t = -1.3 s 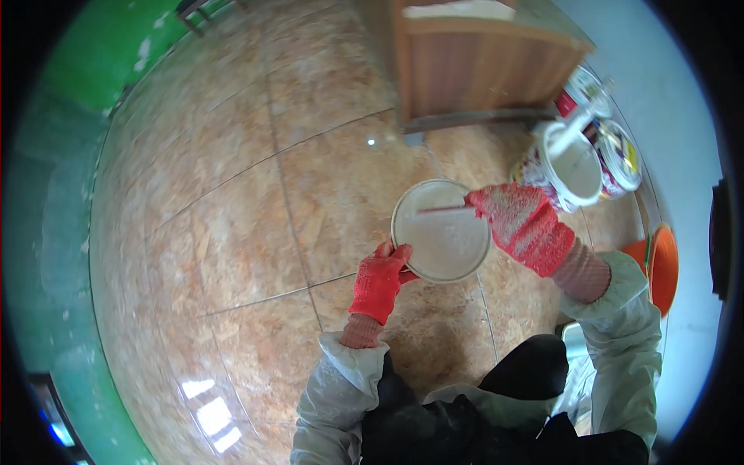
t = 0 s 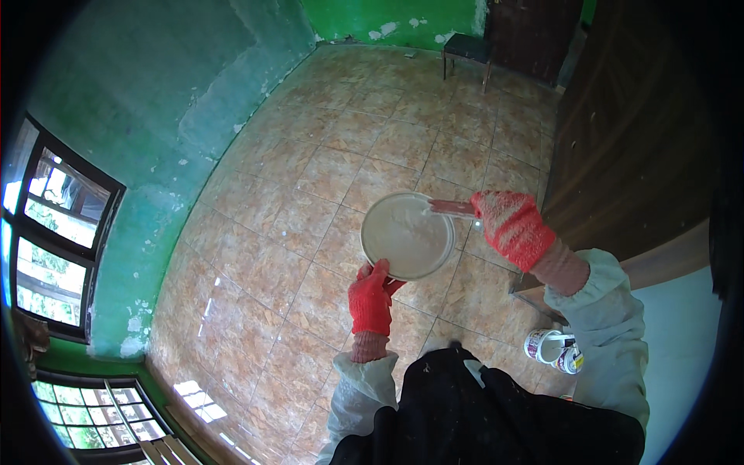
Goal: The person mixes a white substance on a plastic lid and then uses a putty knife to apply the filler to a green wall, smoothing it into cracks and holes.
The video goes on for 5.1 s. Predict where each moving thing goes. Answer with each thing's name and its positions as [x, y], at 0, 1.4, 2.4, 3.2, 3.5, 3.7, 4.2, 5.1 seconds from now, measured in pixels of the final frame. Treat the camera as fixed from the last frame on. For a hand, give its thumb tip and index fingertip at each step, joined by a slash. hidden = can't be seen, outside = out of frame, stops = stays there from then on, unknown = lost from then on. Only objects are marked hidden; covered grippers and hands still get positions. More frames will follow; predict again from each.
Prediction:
round white plastic lid: [407, 236] [317, 68] [307, 26] [300, 5] [297, 1] stops
wide red putty knife: [451, 208] [316, 51] [310, 5] outside outside outside outside outside
left hand: [383, 262]/[389, 260] [301, 79]/[307, 82] [296, 32]/[299, 34] [294, 8]/[296, 11] [292, 4]/[293, 6] stops
right hand: [482, 215]/[480, 211] [330, 49]/[329, 47] [317, 2]/[318, 1] outside outside outside outside outside

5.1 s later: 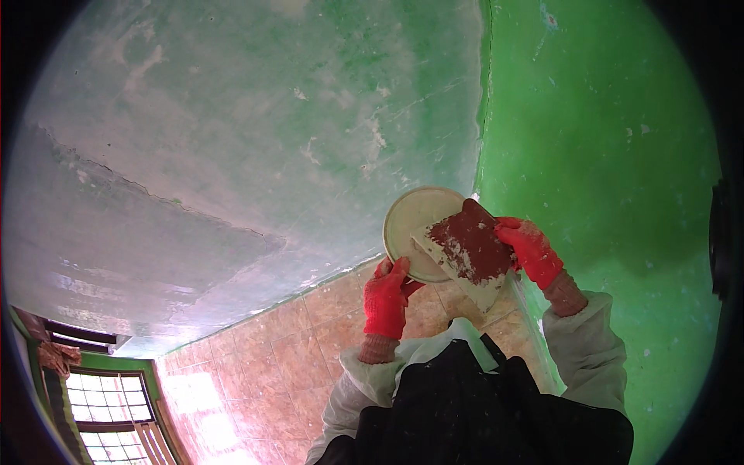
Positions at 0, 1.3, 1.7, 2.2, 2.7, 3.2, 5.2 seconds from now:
round white plastic lid: [430, 235] [397, 224] [394, 228] [407, 243] [401, 254] [402, 251] [408, 247]
wide red putty knife: [467, 249] [439, 239] [418, 239] [410, 231] [401, 256] [405, 264] [427, 248]
left hand: [401, 262]/[406, 253] [371, 248]/[377, 243] [366, 238]/[374, 236] [383, 244]/[389, 241] [378, 253]/[385, 251] [378, 250]/[386, 248] [386, 248]/[394, 247]
right hand: [500, 230]/[491, 226] [467, 250]/[463, 228] [439, 251]/[444, 234] [431, 239]/[423, 229] [422, 258]/[412, 252] [427, 267]/[418, 261] [437, 249]/[442, 242]

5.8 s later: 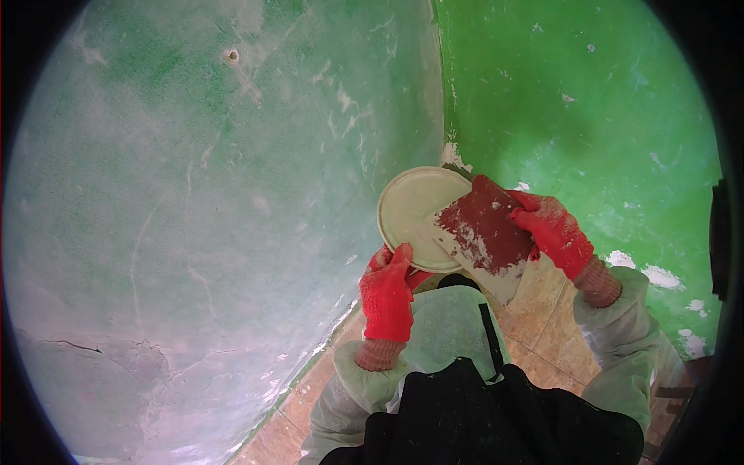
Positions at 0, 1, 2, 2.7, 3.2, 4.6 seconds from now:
round white plastic lid: [431, 220] [381, 168] [301, 136] [299, 137] [305, 136] [315, 143]
wide red putty knife: [488, 232] [437, 142] [323, 41] [220, 9] [251, 13] outside
left hand: [404, 247]/[408, 240] [327, 197]/[342, 188] [223, 163]/[255, 152] [221, 167]/[251, 153] [225, 165]/[253, 156] [233, 171]/[259, 165]
right hand: [518, 213]/[504, 196] [509, 115]/[483, 107] [404, 25]/[373, 9] outside outside outside

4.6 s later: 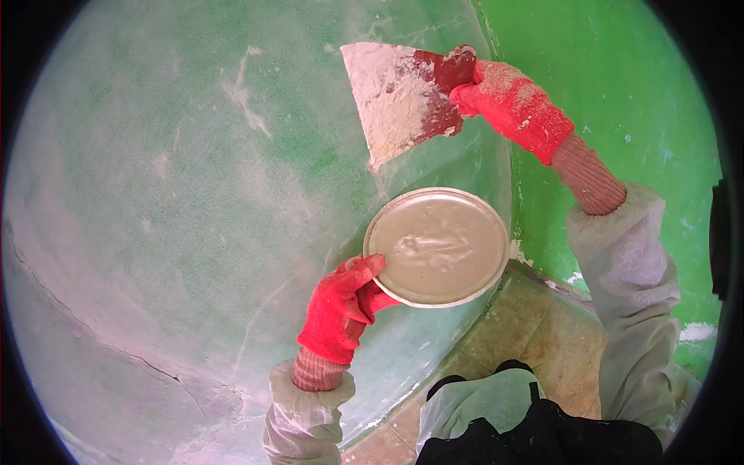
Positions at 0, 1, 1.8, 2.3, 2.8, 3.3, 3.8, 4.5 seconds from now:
round white plastic lid: [437, 248] [444, 253] [442, 254] [448, 256] [471, 275] [470, 277] [499, 304] [495, 303]
wide red putty knife: [405, 98] [406, 99] [402, 104] [497, 188] [537, 230] [542, 253] [536, 251] [537, 274]
left hand: [371, 260]/[386, 257] [384, 275]/[393, 266] [387, 286]/[390, 265] [388, 279]/[397, 270] [414, 291]/[422, 287] [417, 297]/[426, 291] [445, 310]/[451, 308] [446, 317]/[451, 312]
right hand: [454, 95]/[461, 99] [457, 98]/[459, 98] [453, 102]/[455, 103] [530, 163]/[524, 156] [582, 216]/[570, 207] [574, 222]/[556, 207] [552, 214]/[540, 204] [549, 233]/[535, 225]

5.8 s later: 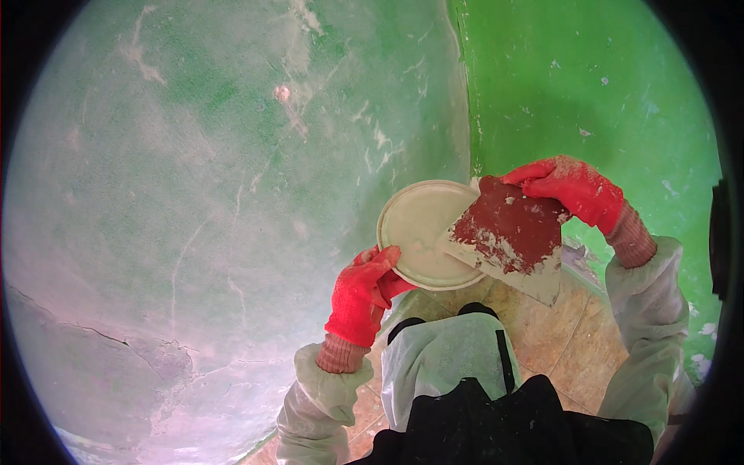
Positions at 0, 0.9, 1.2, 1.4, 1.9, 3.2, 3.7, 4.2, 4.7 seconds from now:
round white plastic lid: [436, 235] [444, 233] [454, 244] [454, 248] [454, 256] [447, 242] [450, 214] [472, 215] [465, 212]
wide red putty knife: [508, 234] [494, 241] [485, 237] [486, 234] [487, 236] [471, 243] [492, 186] [471, 109] [449, 41]
left hand: [390, 253]/[399, 246] [407, 257]/[414, 249] [417, 265]/[423, 257] [417, 268]/[424, 259] [406, 274]/[415, 266] [389, 258]/[399, 251] [377, 252]/[382, 234] [392, 259]/[395, 233] [383, 260]/[387, 231]
right hand: [531, 189]/[512, 182] [519, 205]/[502, 200] [513, 203]/[497, 196] [512, 199]/[497, 191] [529, 205]/[508, 201] [518, 233]/[501, 222] [532, 187]/[526, 155] [534, 118]/[517, 85] [501, 56]/[484, 43]

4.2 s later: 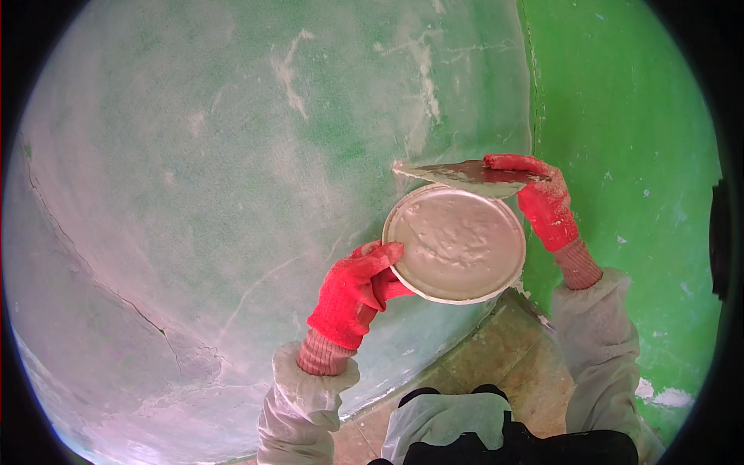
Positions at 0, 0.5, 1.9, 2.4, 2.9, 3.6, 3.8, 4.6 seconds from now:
wide red putty knife: [465, 177] [470, 139] [476, 120] [459, 119] [460, 109] [465, 117] [453, 121] [465, 130]
right hand: [513, 184]/[497, 160] [504, 147]/[496, 140] [514, 120]/[510, 127] [498, 116]/[493, 121] [501, 113]/[496, 118] [504, 121]/[501, 129] [496, 126]/[493, 132] [507, 138]/[500, 141]

